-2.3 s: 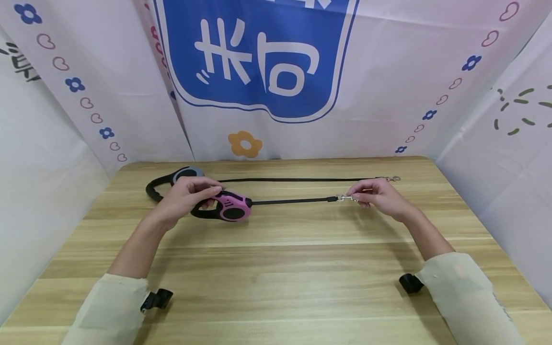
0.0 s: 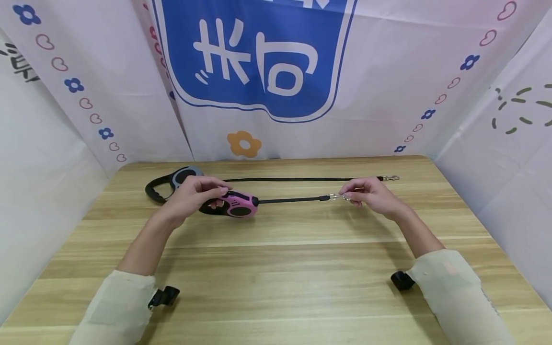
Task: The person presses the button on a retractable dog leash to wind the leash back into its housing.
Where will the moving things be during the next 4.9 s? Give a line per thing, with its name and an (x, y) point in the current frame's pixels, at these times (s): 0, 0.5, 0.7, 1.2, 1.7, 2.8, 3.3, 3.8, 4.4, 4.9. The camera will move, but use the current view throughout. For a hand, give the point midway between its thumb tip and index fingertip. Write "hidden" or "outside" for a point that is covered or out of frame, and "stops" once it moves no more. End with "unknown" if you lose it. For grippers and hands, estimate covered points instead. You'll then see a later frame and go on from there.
pink retractable dog leash: (233, 204) (236, 204) (237, 204) (240, 204) (240, 205) (241, 204) (243, 204) (246, 204) stops
left hand: (220, 190) (223, 189) (224, 189) (227, 190) (228, 190) (229, 189) (231, 189) (234, 191) stops
right hand: (335, 195) (335, 195) (335, 195) (333, 195) (332, 195) (325, 195) (323, 195) (321, 196) stops

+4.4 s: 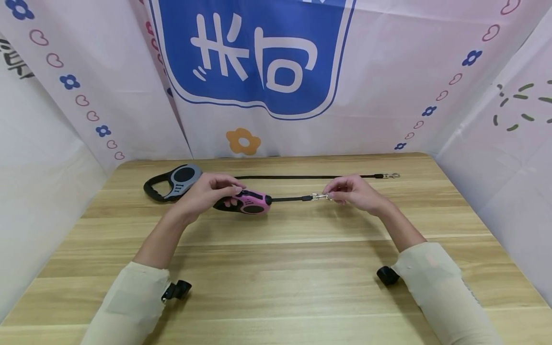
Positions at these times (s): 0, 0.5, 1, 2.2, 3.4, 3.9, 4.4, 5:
pink retractable dog leash: (247, 202) (249, 202) (251, 202) (255, 202) (260, 203) (259, 204) (263, 203) (268, 205)
left hand: (235, 189) (237, 189) (239, 190) (244, 190) (248, 190) (247, 189) (251, 189) (255, 188)
right hand: (319, 195) (318, 196) (318, 196) (314, 198) (309, 197) (307, 196) (305, 197) (306, 205)

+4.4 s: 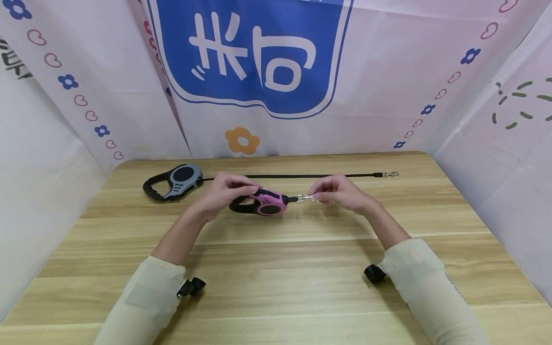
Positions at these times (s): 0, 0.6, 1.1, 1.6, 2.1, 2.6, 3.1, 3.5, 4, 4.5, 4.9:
pink retractable dog leash: (262, 202) (267, 204) (270, 204) (275, 206) (284, 217) (289, 223) (292, 237) (292, 243) (292, 249) stops
left hand: (250, 189) (253, 188) (256, 188) (261, 191) (269, 203) (276, 213) (279, 245) (280, 256) (280, 261) (280, 261) (273, 245)
right hand: (304, 196) (305, 204) (303, 207) (309, 202) (315, 200) (318, 200) (321, 199) (323, 199) (325, 199) (328, 197) (336, 191)

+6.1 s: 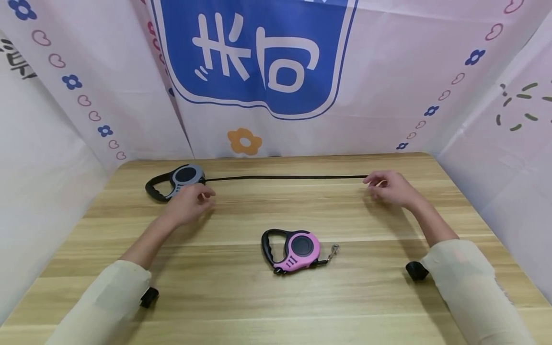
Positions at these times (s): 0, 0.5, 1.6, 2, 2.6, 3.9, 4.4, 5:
left hand: (208, 200) (192, 198) (166, 194) (165, 195) (166, 194) (170, 189) (169, 181) (165, 170)
right hand: (359, 187) (365, 184) (384, 175) (390, 176) (387, 174) (390, 184) (398, 171) (397, 168)

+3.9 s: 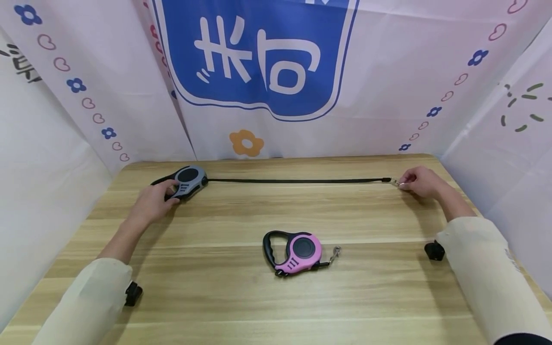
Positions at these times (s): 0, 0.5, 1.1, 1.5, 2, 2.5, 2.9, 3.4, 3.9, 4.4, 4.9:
grey retractable dog leash: (182, 183) (181, 178) (179, 176) (177, 178) (177, 181) (177, 184) (176, 189) (178, 192) (180, 193) (178, 195) (189, 190)
left hand: (172, 190) (171, 182) (167, 172) (165, 170) (163, 170) (160, 167) (158, 167) (162, 170) (165, 171) (165, 172) (175, 168)
right hand: (393, 186) (401, 172) (399, 170) (397, 172) (404, 169) (407, 169) (407, 170) (407, 170) (407, 170) (406, 169) (385, 165)

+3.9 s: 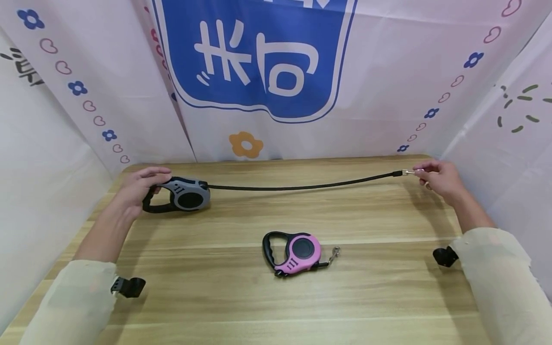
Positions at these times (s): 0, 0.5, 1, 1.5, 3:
grey retractable dog leash: (180, 195) (178, 197) (189, 191) (245, 184) (278, 189)
left hand: (165, 173) (166, 174) (175, 169) (230, 162) (262, 171)
right hand: (405, 171) (404, 170) (383, 166) (275, 179) (333, 177)

